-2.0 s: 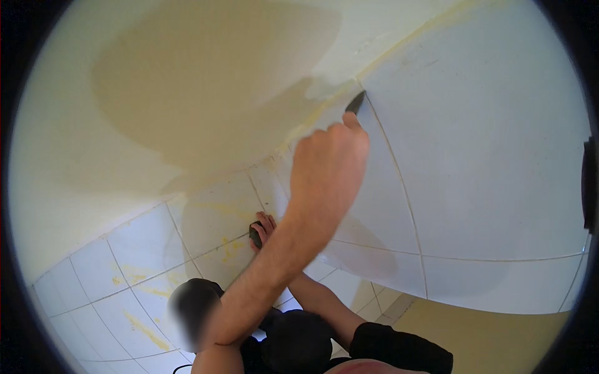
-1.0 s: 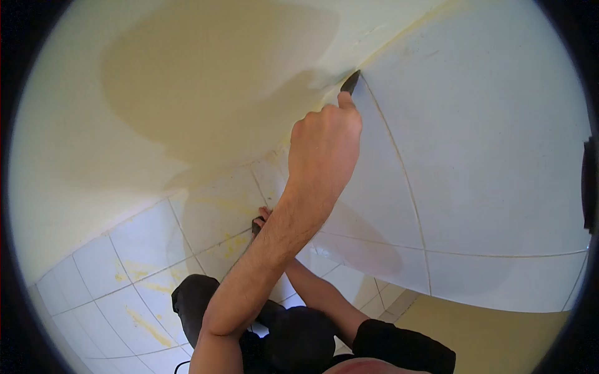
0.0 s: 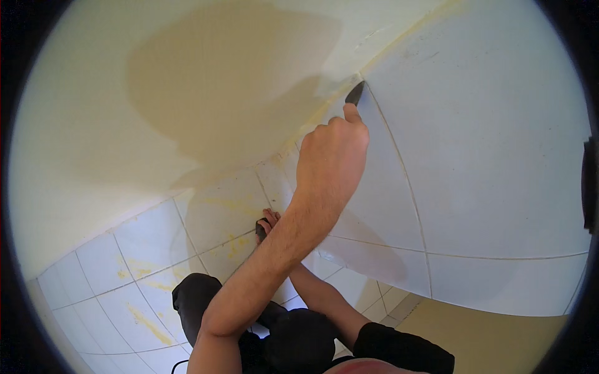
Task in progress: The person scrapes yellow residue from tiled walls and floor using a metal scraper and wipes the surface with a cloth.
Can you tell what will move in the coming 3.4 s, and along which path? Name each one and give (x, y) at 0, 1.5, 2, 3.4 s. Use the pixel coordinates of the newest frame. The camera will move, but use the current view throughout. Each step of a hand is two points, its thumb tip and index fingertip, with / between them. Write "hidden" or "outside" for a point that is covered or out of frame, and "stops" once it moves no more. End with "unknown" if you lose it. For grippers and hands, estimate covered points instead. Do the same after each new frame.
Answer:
metal scraper: (355, 95) (355, 94) (297, 147) (292, 161)
left hand: (348, 130)/(346, 107) (344, 126)/(338, 107) (289, 166)/(284, 156) (273, 184)/(275, 172)

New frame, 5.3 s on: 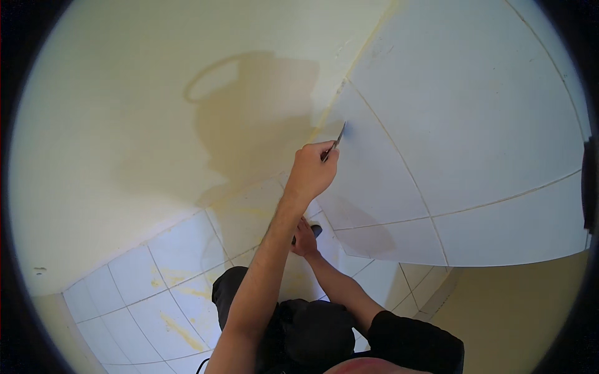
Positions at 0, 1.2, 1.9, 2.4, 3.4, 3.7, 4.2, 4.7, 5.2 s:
metal scraper: (338, 138) (339, 146) (324, 132) (337, 137) (327, 122) (327, 122) (325, 124) (332, 127) (326, 119)
left hand: (336, 151)/(333, 151) (336, 153)/(336, 146) (325, 149)/(325, 138) (328, 152)/(330, 142) (325, 141)/(326, 144) (326, 140)/(326, 144) (324, 142)/(324, 144) (325, 138)/(326, 135) (327, 138)/(328, 136)

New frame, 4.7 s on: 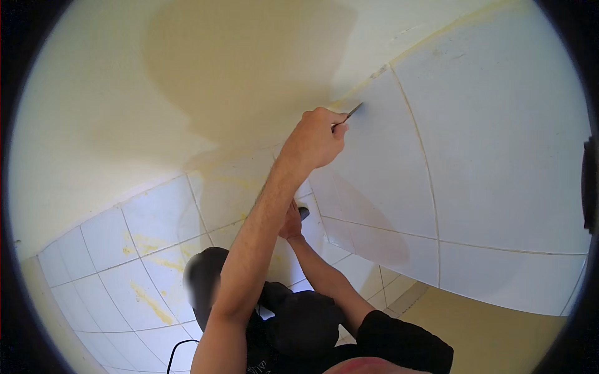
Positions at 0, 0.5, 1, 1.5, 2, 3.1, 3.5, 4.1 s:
metal scraper: (352, 112) (348, 102) (340, 99) (355, 109) (349, 110) (342, 105) (351, 117) (354, 107)
left hand: (342, 123)/(343, 118) (345, 123)/(345, 121) (340, 120)/(339, 115) (345, 122)/(343, 125) (350, 122)/(349, 124) (342, 125)/(339, 129) (344, 127)/(340, 132) (347, 120)/(345, 122)

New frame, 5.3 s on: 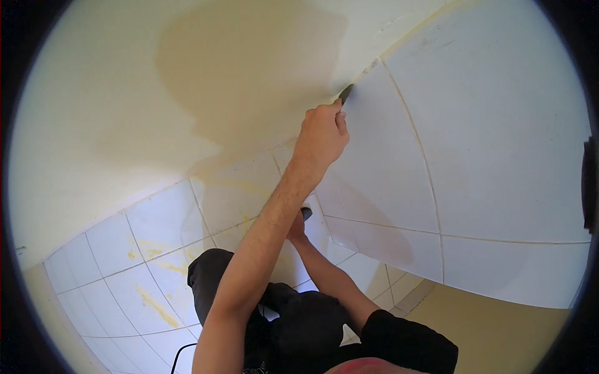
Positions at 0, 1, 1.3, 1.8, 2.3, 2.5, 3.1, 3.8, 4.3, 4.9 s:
metal scraper: (344, 95) (361, 100) (361, 97) (363, 105) (351, 92) (353, 91) (353, 88) (359, 99) (357, 84) (366, 85)
left hand: (345, 115)/(344, 115) (355, 118)/(354, 114) (353, 117)/(351, 121) (344, 117)/(344, 122) (351, 114)/(350, 112) (357, 110)/(355, 110) (349, 110)/(347, 100) (353, 110)/(349, 107) (354, 104)/(349, 99) (366, 108)/(360, 113)

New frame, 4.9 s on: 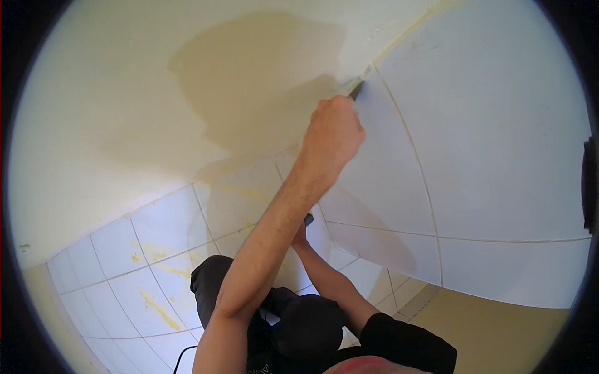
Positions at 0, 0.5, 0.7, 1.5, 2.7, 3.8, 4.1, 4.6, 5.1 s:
metal scraper: (356, 92) (354, 85) (363, 102) (361, 97) (356, 85) (362, 84) (366, 90) (368, 81) (352, 82)
left hand: (356, 114)/(350, 119) (352, 111)/(349, 115) (357, 119)/(353, 123) (358, 118)/(354, 120) (355, 110)/(350, 113) (364, 107)/(356, 111) (359, 111)/(352, 117) (367, 108)/(360, 115) (349, 99)/(343, 100)

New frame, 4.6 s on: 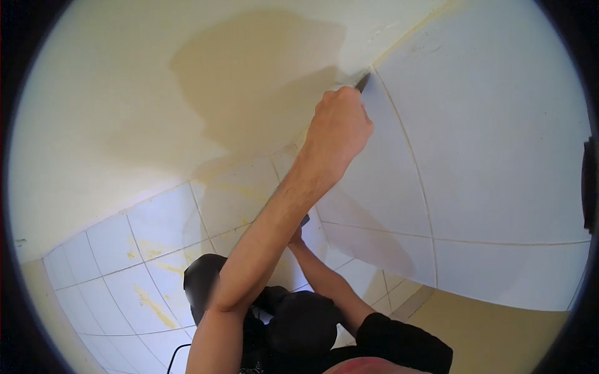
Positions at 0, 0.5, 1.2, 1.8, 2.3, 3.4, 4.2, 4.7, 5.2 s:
metal scraper: (362, 83) (347, 83) (269, 166) (257, 190) (257, 194) (309, 158) (299, 137) (277, 153) hidden
left hand: (360, 110)/(353, 117) (343, 100)/(337, 102) (272, 178)/(274, 176) (253, 200)/(256, 205) (246, 207)/(253, 213) (296, 163)/(295, 157) (294, 145)/(299, 135) (271, 161)/(278, 150) (277, 169)/(284, 158)
right hand: (269, 226)/(275, 208) (266, 223)/(271, 207) (268, 225)/(271, 205) (271, 228)/(269, 206) (280, 229)/(280, 211) (274, 227)/(271, 207) (276, 229)/(271, 207) (280, 221)/(273, 202) (280, 220)/(276, 200)

